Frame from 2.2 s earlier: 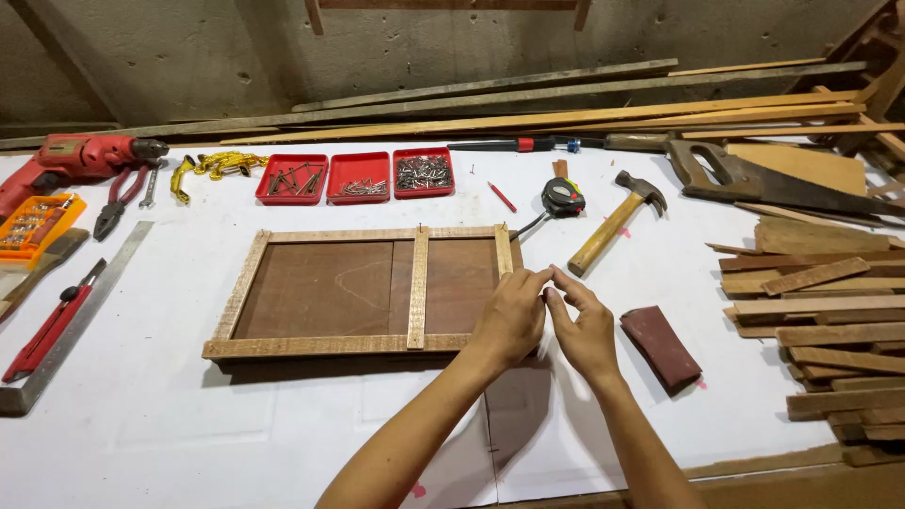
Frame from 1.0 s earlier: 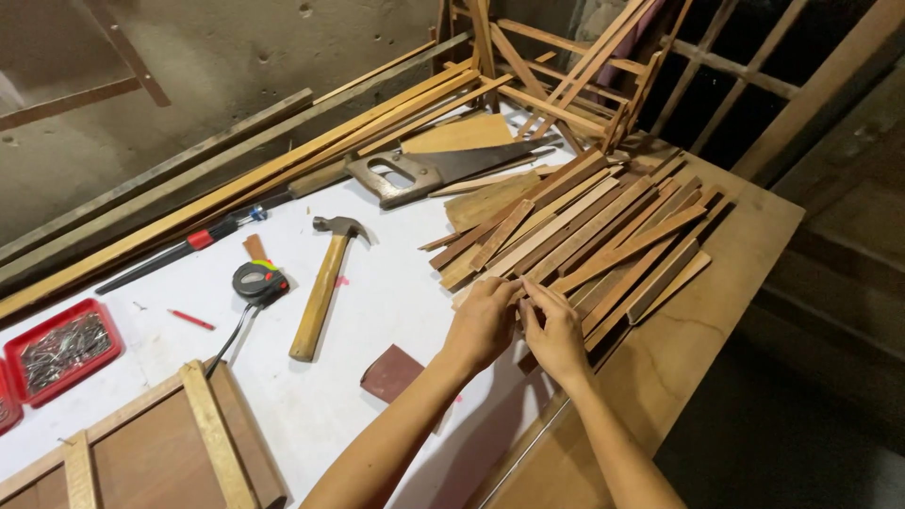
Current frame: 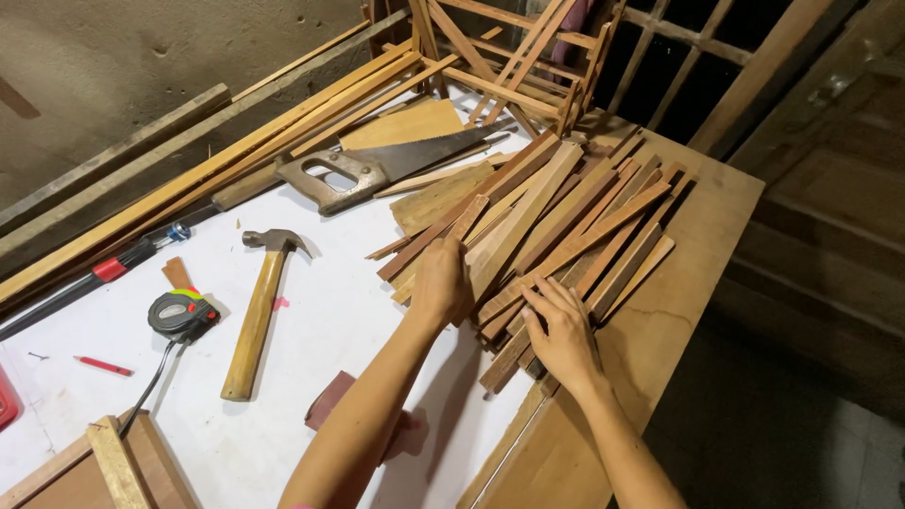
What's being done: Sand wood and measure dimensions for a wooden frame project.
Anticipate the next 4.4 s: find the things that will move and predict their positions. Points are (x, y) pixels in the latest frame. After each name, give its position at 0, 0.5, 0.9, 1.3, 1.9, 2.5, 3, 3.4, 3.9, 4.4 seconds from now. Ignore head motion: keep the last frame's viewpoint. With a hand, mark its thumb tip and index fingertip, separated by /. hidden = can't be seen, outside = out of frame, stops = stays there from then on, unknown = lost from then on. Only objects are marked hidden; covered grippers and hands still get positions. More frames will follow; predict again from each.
folded maroon sandpaper: (339, 407) (339, 407) (339, 407) (339, 407) (339, 407) (339, 407) (339, 407) (339, 407) (339, 407) (372, 459)
short flat wood strip: (461, 229) (461, 229) (461, 226) (476, 235) (477, 238) (480, 242) (458, 268) (409, 317) (377, 377) (375, 391)
long pale wood slat: (519, 223) (555, 232) (542, 248) (544, 240) stops
left hand: (459, 258)/(459, 256) (497, 299)/(505, 276) (463, 263)/(455, 254) (463, 275)/(463, 261) (465, 285)/(475, 273) (444, 250)/(440, 250) (427, 283)/(441, 269) (371, 332)/(391, 317) (348, 439)/(342, 370) (378, 485)/(329, 367)
right hand: (526, 312)/(525, 290) (537, 279)/(535, 268) (518, 282)/(516, 266) (499, 267)/(497, 246) (495, 259)/(487, 242) (493, 255)/(484, 246) (475, 265)/(454, 245) (427, 315)/(410, 301) (398, 383)/(376, 365) (391, 412)/(384, 378)

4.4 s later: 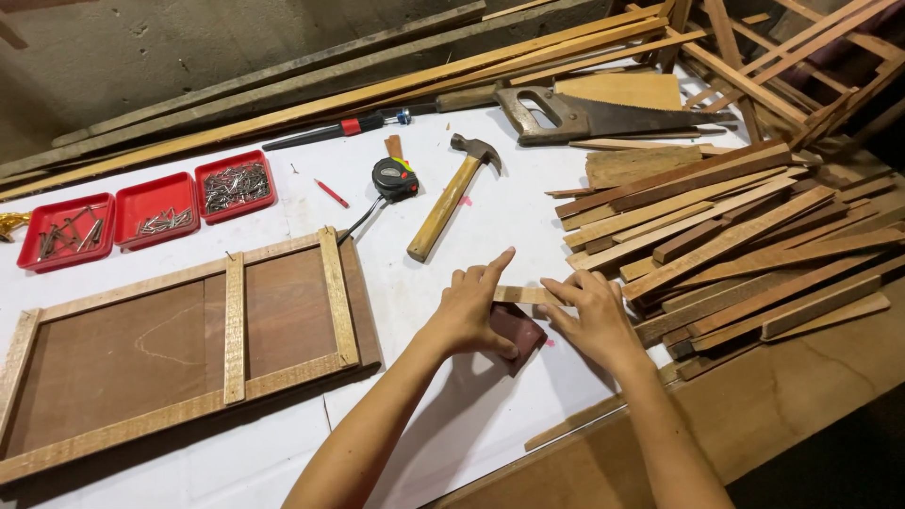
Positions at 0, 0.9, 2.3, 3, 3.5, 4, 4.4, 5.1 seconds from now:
folded maroon sandpaper: (518, 336) (345, 390) outside hidden hidden outside outside outside
short flat wood strip: (523, 294) (420, 305) outside outside outside outside outside outside
left hand: (510, 360)/(509, 251) (431, 362)/(398, 292) outside outside outside outside outside outside
right hand: (539, 313)/(542, 284) (443, 311)/(440, 291) outside outside outside outside outside outside

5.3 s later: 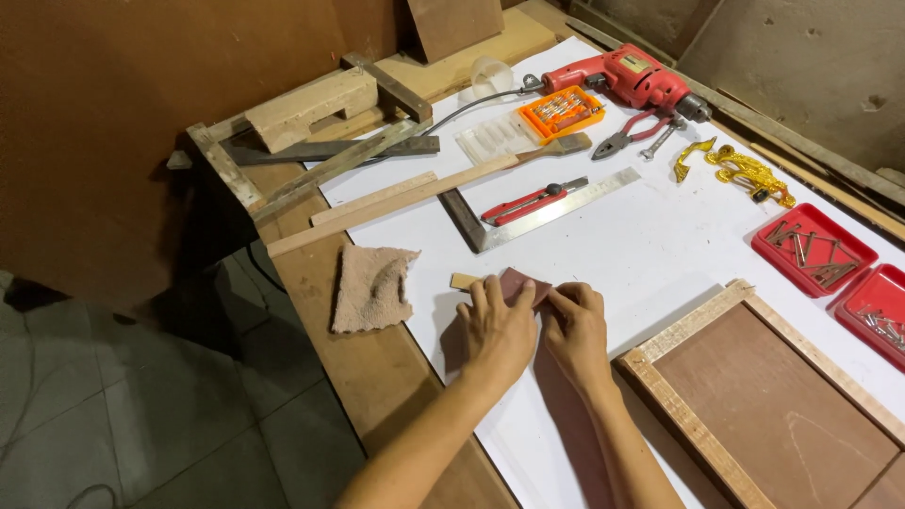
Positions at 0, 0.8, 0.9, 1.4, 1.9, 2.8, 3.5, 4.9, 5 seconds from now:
folded maroon sandpaper: (520, 290) (513, 271) (523, 281) (522, 292) (527, 291) (464, 278) (464, 277) (526, 285) (536, 291)
left hand: (531, 316)/(527, 286) (505, 293)/(517, 253) (512, 296)/(516, 251) (528, 321)/(521, 290) (540, 316)/(533, 287) (477, 294)/(472, 274) (478, 296)/(475, 271) (527, 311)/(527, 282) (542, 316)/(540, 286)

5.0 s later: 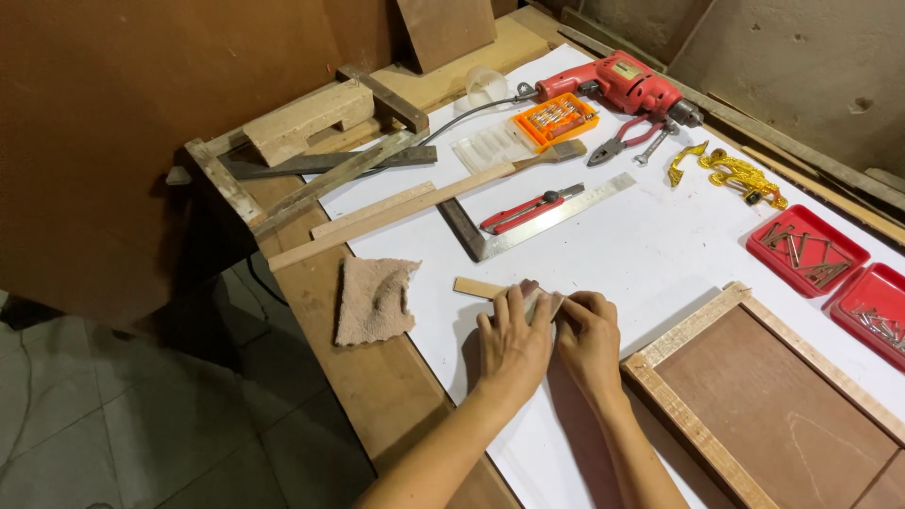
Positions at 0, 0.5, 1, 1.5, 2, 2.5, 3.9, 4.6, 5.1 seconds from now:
folded maroon sandpaper: (537, 300) (500, 289) (447, 285) (520, 293) (531, 298) (516, 288) (511, 293) (526, 303) (477, 289)
left hand: (545, 325)/(542, 295) (509, 314)/(503, 287) (466, 302)/(458, 273) (528, 322)/(527, 287) (539, 327)/(533, 295) (529, 312)/(519, 282) (523, 317)/(518, 288) (533, 328)/(527, 297) (491, 313)/(486, 284)
right hand: (562, 317)/(557, 300) (554, 314)/(553, 299) (554, 317)/(552, 301) (569, 332)/(557, 304) (564, 331)/(558, 311) (562, 325)/(551, 306) (551, 327)/(547, 316) stops

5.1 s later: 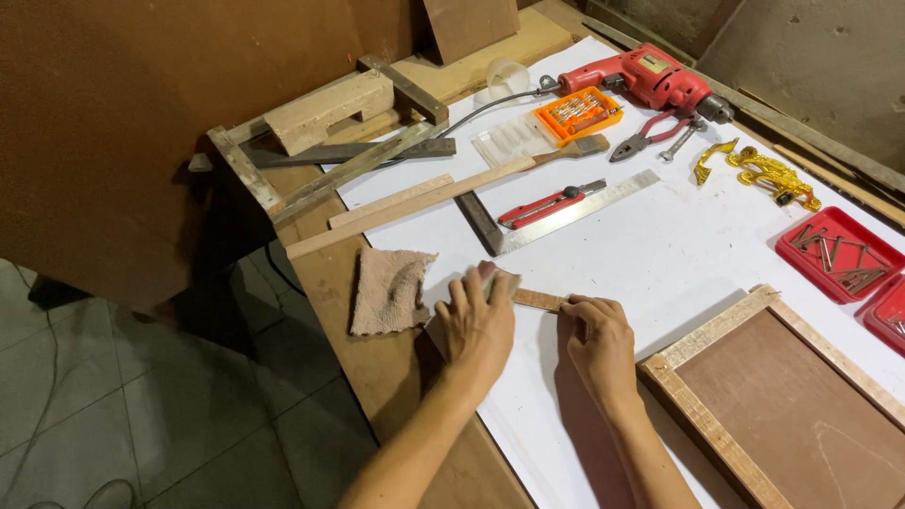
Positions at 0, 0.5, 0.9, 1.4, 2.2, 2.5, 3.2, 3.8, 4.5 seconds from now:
folded maroon sandpaper: (492, 281) (465, 279) (521, 290) (540, 297) (482, 298) (499, 311) (458, 318) (468, 315) (477, 317)
short flat wood strip: (522, 296) (516, 293) (513, 293) (508, 294) (509, 306) (509, 306) (489, 298) (488, 302) (512, 316)
left hand: (505, 306)/(501, 277) (485, 302)/(474, 271) (532, 319)/(528, 285) (546, 324)/(540, 290) (465, 287)/(478, 305) (482, 307)/(495, 325) (444, 341)/(442, 341) (447, 349)/(441, 341) (450, 346)/(450, 342)
right hand: (578, 328)/(562, 309) (575, 325)/(561, 307) (576, 326)/(564, 306) (570, 323)/(565, 308) (530, 322)/(534, 291) (477, 348)/(528, 279) (468, 360)/(458, 312) (472, 349)/(464, 313) (475, 350)/(471, 315)

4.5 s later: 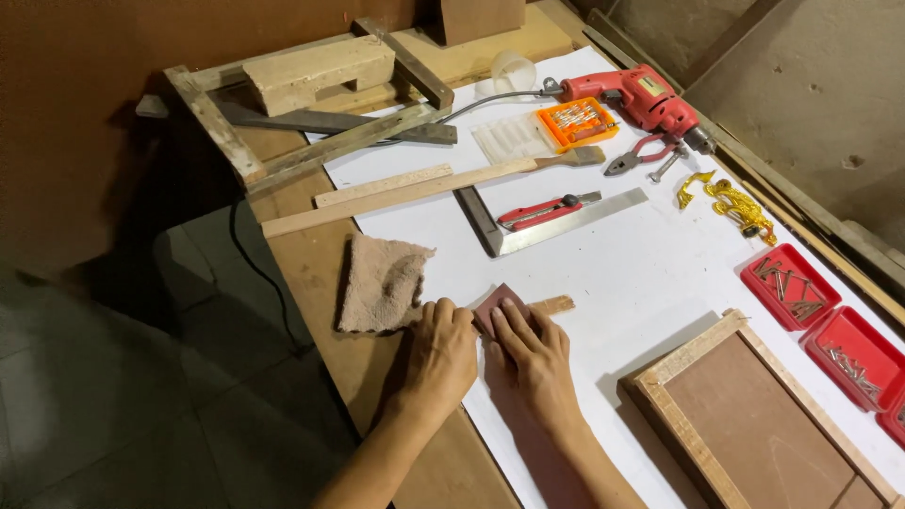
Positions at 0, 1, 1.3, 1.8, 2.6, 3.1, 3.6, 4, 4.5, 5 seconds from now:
folded maroon sandpaper: (501, 311) (563, 285) (535, 297) (573, 283) (569, 279) (574, 276) (545, 279) (577, 274) (556, 281) (539, 284)
short flat wood strip: (523, 312) (529, 294) (539, 291) (537, 291) (545, 276) (539, 278) (549, 273) (541, 279) (544, 279) (549, 276)
left hand: (462, 337)/(462, 333) (497, 314)/(496, 314) (499, 323)/(493, 320) (495, 319)/(496, 319) (501, 298)/(505, 295) (496, 297)/(502, 296) (498, 292)/(500, 290) (498, 294)/(503, 292) (502, 291)/(496, 289) (497, 290)/(492, 289)
right hand: (495, 344)/(497, 309) (548, 307)/(555, 278) (518, 332)/(527, 295) (555, 308)/(566, 278) (550, 305)/(559, 272) (555, 302)/(567, 270) (529, 309)/(535, 276) (558, 293)/(567, 264) (541, 309)/(546, 281) (519, 311)/(527, 279)

